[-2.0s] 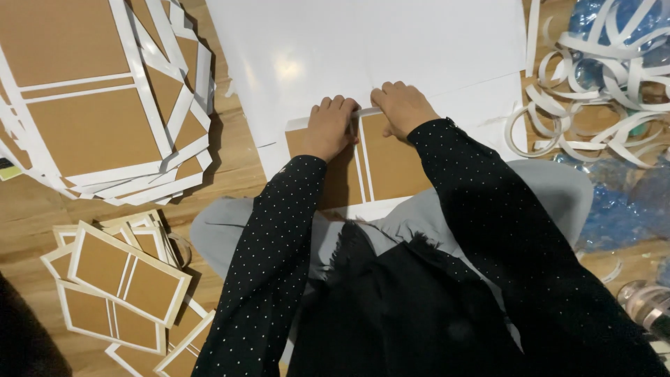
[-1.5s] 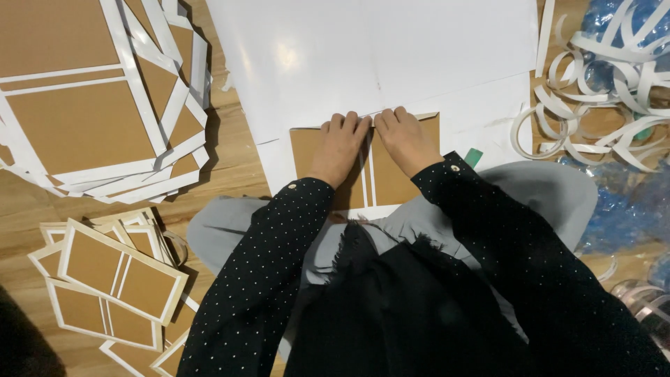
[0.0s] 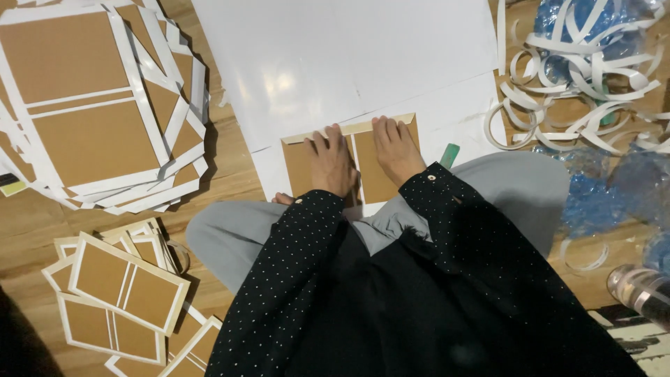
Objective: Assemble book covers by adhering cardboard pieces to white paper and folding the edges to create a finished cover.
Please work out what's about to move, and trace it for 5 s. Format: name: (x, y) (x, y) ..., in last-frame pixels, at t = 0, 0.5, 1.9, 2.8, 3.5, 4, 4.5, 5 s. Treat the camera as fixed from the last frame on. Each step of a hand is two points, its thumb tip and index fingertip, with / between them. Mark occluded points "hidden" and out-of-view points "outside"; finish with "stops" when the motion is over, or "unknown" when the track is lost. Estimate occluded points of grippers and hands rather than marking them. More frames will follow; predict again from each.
cardboard book cover with cream edges: (355, 168) (351, 172) (360, 135) (366, 154) (344, 175) (352, 138) (364, 158) (384, 155)
small green creasing tool: (449, 156) (449, 156) (366, 87) (451, 155) (467, 136) (487, 125) stops
left hand: (352, 168)/(336, 130) (339, 176)/(289, 149) (340, 158)/(351, 123) (365, 161)/(395, 126) (342, 154)/(332, 139) (360, 178)/(365, 178) (302, 145)/(286, 143) (318, 148)/(306, 136)
right hand: (383, 144)/(377, 125) (423, 142)/(420, 122) (379, 89)/(378, 85) (457, 167)/(464, 157) (471, 126)/(478, 117) (439, 112)/(440, 122) (427, 146)/(442, 127) (326, 140)/(327, 139)

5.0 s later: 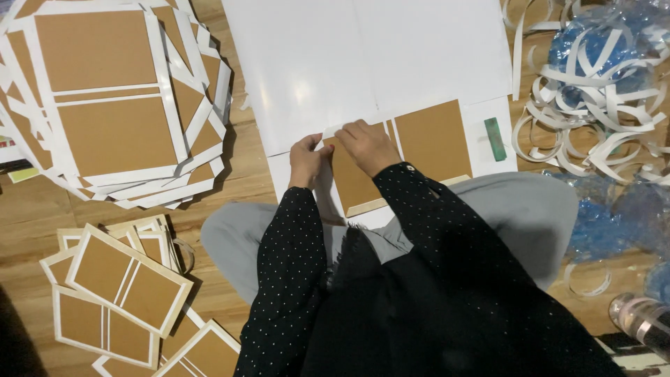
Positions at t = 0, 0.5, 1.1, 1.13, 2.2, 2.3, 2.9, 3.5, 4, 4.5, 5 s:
cardboard book cover with cream edges: (398, 157) (399, 161) (376, 165) (377, 166) (388, 166) (387, 163) (390, 159) (388, 158) (386, 164) (384, 162) (386, 157)
left hand: (334, 147)/(323, 136) (337, 149)/(330, 137) (307, 151)/(309, 143) (308, 151)/(310, 143) (357, 148)/(365, 127) (358, 146)/(369, 123) (362, 149)/(381, 125) (353, 152)/(337, 129) (349, 158)/(318, 139) (379, 159)/(376, 130) (376, 158)/(375, 130)
right hand: (344, 139)/(344, 138) (334, 136)/(339, 137) (617, 102)/(623, 91) (614, 104)/(621, 88) (395, 147)/(391, 119) (395, 145)/(392, 119) (396, 140)/(394, 126) (416, 141)/(427, 114) (418, 148)/(443, 118) (389, 147)/(386, 124) (397, 135)/(392, 125)

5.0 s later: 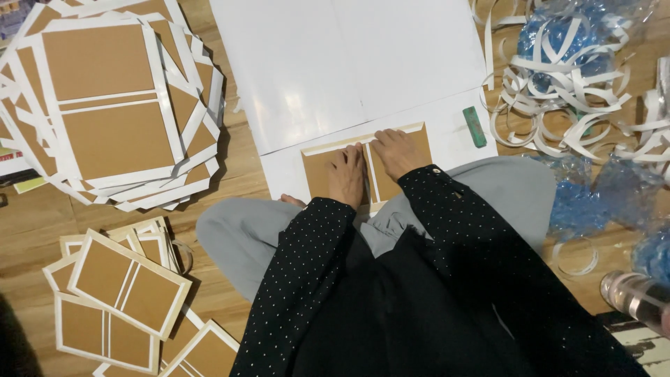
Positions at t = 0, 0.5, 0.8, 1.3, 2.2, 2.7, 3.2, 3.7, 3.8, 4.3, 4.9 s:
cardboard book cover with cream edges: (370, 171) (363, 125) (358, 99) (360, 101) (359, 98) (358, 94) (344, 101) (345, 104) (344, 102) (315, 94) (329, 96)
small green creasing tool: (474, 127) (474, 127) (474, 127) (397, 133) (393, 130) (455, 138) stops
white tape backing strip: hidden hidden hidden hidden hidden hidden hidden hidden (377, 163) (539, 103) hidden
left hand: (361, 172)/(357, 145) (370, 157)/(348, 120) (371, 145)/(364, 107) (366, 157)/(363, 114) (362, 150)/(361, 108) (329, 145)/(314, 140) (347, 152)/(343, 158) (346, 153)/(344, 157) (347, 151)/(345, 155) (325, 141)/(328, 147) (330, 153)/(302, 131)
right hand: (379, 149)/(374, 139) (389, 98)/(390, 97) (419, 108)/(419, 102) (405, 146)/(406, 136) (403, 140)/(403, 133) (422, 144)/(421, 133) (363, 168)/(367, 163) (349, 181)/(353, 180) (352, 181)/(355, 178) (558, 116)/(572, 107) (370, 146)/(370, 146)

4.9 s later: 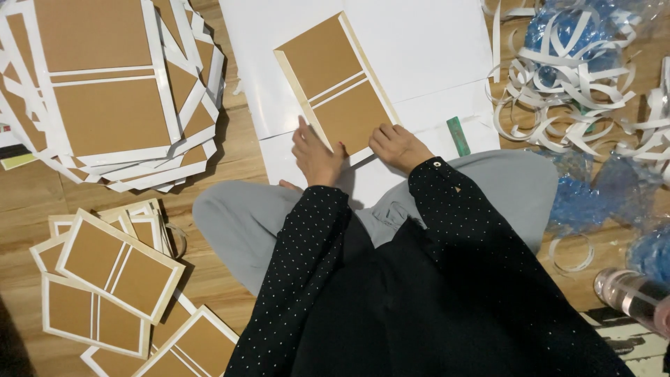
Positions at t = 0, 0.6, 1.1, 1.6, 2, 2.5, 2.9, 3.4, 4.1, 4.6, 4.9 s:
cardboard book cover with cream edges: (338, 90) (336, 85) (339, 95) (341, 100) (341, 95) (340, 95) (342, 98) (340, 97) (342, 100) (352, 125) (366, 76)
small green creasing tool: (459, 136) (459, 136) (459, 136) (459, 137) (460, 138) (356, 153) (378, 144) (356, 158) (464, 115) stops
left hand: (337, 147)/(310, 124) (354, 149)/(349, 138) (366, 155)/(348, 137) (343, 168)/(321, 158) (332, 159)/(322, 156) (332, 157)/(323, 154) (329, 154)/(323, 154) (320, 150)/(320, 150) (326, 142)/(312, 137) (291, 111)/(322, 98) (322, 101)/(272, 82)
right hand: (376, 142)/(377, 142) (374, 139)/(376, 140) (373, 148)/(378, 121) (399, 138)/(412, 125) (452, 144)/(466, 131) (359, 161)/(361, 150) (374, 152)/(380, 143) (358, 166)/(361, 156) (406, 150)/(396, 143) (418, 111)/(425, 88) (429, 114)/(426, 114)

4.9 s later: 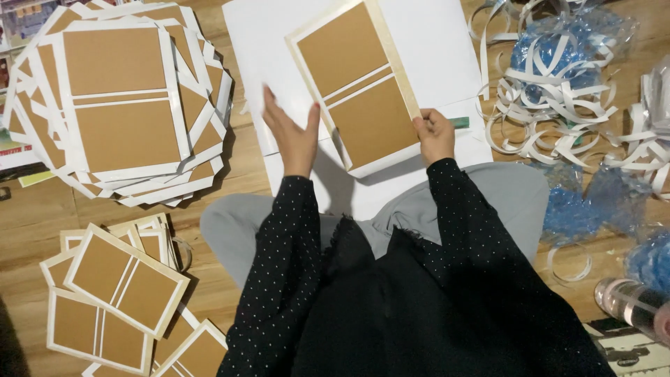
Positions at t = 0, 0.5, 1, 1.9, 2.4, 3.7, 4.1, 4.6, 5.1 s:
cardboard book cover with cream edges: (358, 87) (352, 99) (354, 101) (354, 97) (351, 93) (351, 81) (352, 101) (356, 105) (355, 110)
white tape backing strip: hidden hidden hidden (370, 169) (517, 105) hidden hidden hidden hidden
left hand: (317, 107)/(272, 91) (342, 161)/(338, 167) (341, 165)/(339, 172) (341, 157)/(337, 158) (333, 152)/(331, 152) (363, 147)/(357, 134) (368, 164)/(360, 145) (355, 175)/(329, 158) (343, 174)/(333, 169)
right hand: (416, 120)/(414, 120) (351, 170)/(354, 169) (347, 171)/(351, 173) (364, 174)/(359, 163) (507, 114)/(515, 107) (377, 133)/(381, 135) (384, 153)/(380, 139) (399, 158)/(417, 129) (414, 146)/(418, 137)

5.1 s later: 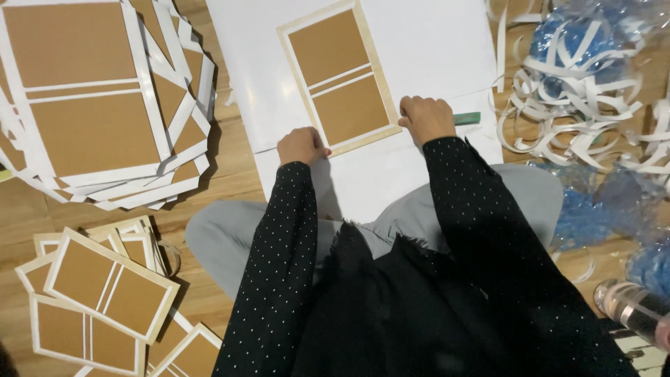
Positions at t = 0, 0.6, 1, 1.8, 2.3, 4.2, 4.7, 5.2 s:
cardboard book cover with cream edges: (340, 81) (336, 75) (336, 75) (336, 69) (329, 61) (9, 341) stops
small green creasing tool: (464, 118) (358, 135) (404, 108) (343, 181) (354, 211) stops
left hand: (328, 150)/(318, 145) (333, 147)/(322, 151) (333, 148)/(323, 150) (311, 130)/(313, 139) (320, 119)/(313, 120) (420, 300)/(437, 243) outside (268, 134)/(247, 113)
right hand: (403, 120)/(408, 111) (361, 141)/(366, 128) (406, 115)/(416, 110) (353, 171)/(351, 164) (383, 122)/(386, 105) (277, 30)/(278, 35) unknown

